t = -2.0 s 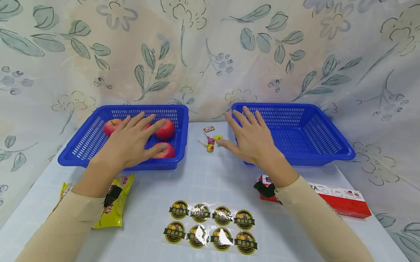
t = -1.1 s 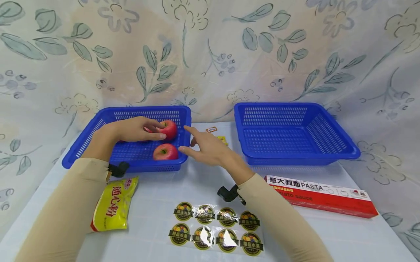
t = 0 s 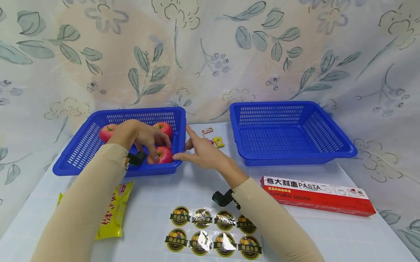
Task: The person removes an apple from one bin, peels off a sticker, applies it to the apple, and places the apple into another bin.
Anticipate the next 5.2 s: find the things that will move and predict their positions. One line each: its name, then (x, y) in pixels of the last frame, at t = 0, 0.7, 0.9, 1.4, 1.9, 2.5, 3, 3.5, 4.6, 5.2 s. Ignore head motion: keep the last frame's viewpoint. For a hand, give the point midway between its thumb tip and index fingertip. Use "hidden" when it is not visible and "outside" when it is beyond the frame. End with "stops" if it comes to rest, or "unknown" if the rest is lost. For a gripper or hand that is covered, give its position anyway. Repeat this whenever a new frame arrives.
red apple: (161, 156) (153, 150) (152, 148) (170, 151) (199, 162) (215, 159) (214, 167) (212, 171) stops
round black and gold sticker: (180, 216) (180, 216) (180, 216) (180, 216) (180, 216) (180, 216) (180, 216) (180, 216) (181, 213) (183, 205)
left hand: (165, 155) (157, 146) (154, 143) (168, 144) (193, 155) (211, 162) (211, 166) (207, 170) (180, 213) (182, 206)
right hand: (181, 139) (182, 140) (185, 140) (196, 150) (210, 161) (221, 158) (219, 166) (216, 169) (218, 171) (198, 188)

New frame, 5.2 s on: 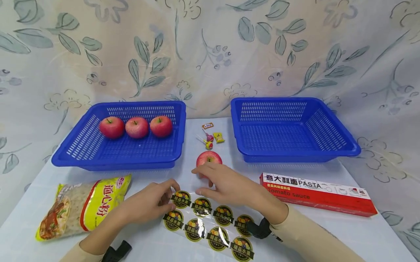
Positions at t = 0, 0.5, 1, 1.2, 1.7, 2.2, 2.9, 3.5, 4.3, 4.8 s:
round black and gold sticker: (181, 199) (179, 196) (179, 196) (189, 193) (203, 188) (207, 178) (210, 175) stops
clear sheet of round stickers: (209, 223) (211, 215) stops
left hand: (179, 201) (178, 199) (175, 203) (176, 201) (196, 189) (202, 180) (201, 175) (205, 164) (206, 168) (207, 170)
right hand: (195, 183) (184, 194) (187, 191) (193, 188) (205, 182) (213, 176) (215, 171) (215, 166) stops

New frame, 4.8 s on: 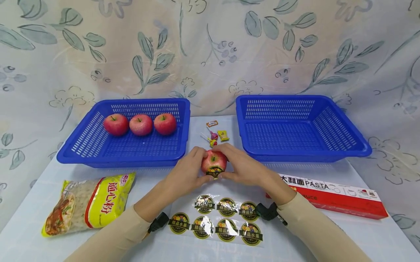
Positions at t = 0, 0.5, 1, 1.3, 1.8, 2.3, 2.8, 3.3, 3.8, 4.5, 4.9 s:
red apple: (214, 162) (214, 162) (217, 169) (230, 169) (253, 147) (266, 114) (258, 106) (258, 112) (253, 118) stops
round black and gold sticker: (215, 172) (214, 171) (218, 179) (232, 181) (259, 156) (268, 121) (260, 111) (258, 117) (253, 123) hidden hidden
left hand: (211, 169) (209, 167) (204, 163) (214, 161) (236, 151) (247, 144) (250, 143) (249, 142) (248, 142) (220, 132) (195, 114)
right hand: (216, 164) (216, 163) (221, 169) (235, 170) (258, 147) (270, 114) (262, 105) (261, 111) (256, 117) (249, 114) (240, 120)

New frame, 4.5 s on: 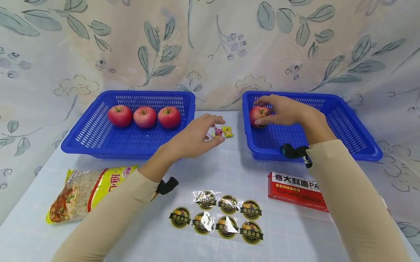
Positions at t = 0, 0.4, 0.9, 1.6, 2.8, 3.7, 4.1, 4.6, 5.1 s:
red apple: (169, 117) (169, 117) (169, 117) (169, 117) (172, 119) (176, 115) (189, 123) (216, 139) (220, 148)
left hand: (226, 131) (201, 111) (184, 103) (171, 106) (172, 117) (178, 112) (190, 123) (214, 139) (217, 150)
right hand: (256, 113) (247, 118) (218, 131) (190, 139) (190, 141) (204, 135) (216, 132) (225, 140) (228, 149)

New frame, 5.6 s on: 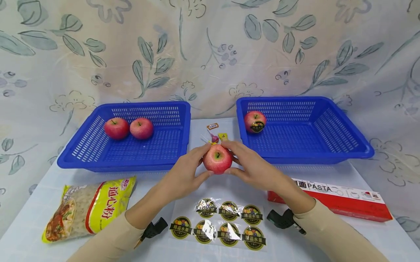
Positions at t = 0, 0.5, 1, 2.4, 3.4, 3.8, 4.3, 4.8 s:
round black and gold sticker: (207, 208) (207, 208) (207, 208) (206, 203) (215, 189) (216, 179) stops
clear sheet of round stickers: (217, 221) (217, 221) (217, 221) (216, 217) (211, 228) stops
left hand: (214, 160) (211, 166) (201, 174) (197, 203) (207, 189) (209, 181) (209, 177) (209, 175)
right hand: (224, 160) (222, 166) (223, 164) (210, 199) (217, 185) (220, 176) (219, 174) (220, 171)

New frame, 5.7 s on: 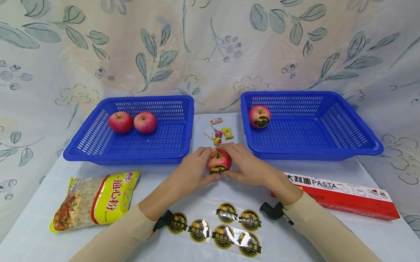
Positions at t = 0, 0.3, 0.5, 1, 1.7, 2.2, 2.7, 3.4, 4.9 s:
red apple: (219, 160) (219, 161) (219, 161) (235, 168) (264, 133) (276, 106) (282, 105) (284, 118) (286, 120)
round black and gold sticker: (219, 169) (219, 169) (218, 170) (238, 180) (268, 143) (278, 113) (283, 109) (285, 123) (289, 126)
left hand: (217, 167) (216, 166) (215, 165) (217, 159) (251, 145) (257, 146) (256, 145) (256, 142) (174, 109)
right hand: (220, 162) (220, 162) (221, 162) (238, 170) (267, 132) (278, 106) (283, 103) (286, 117) (221, 132)

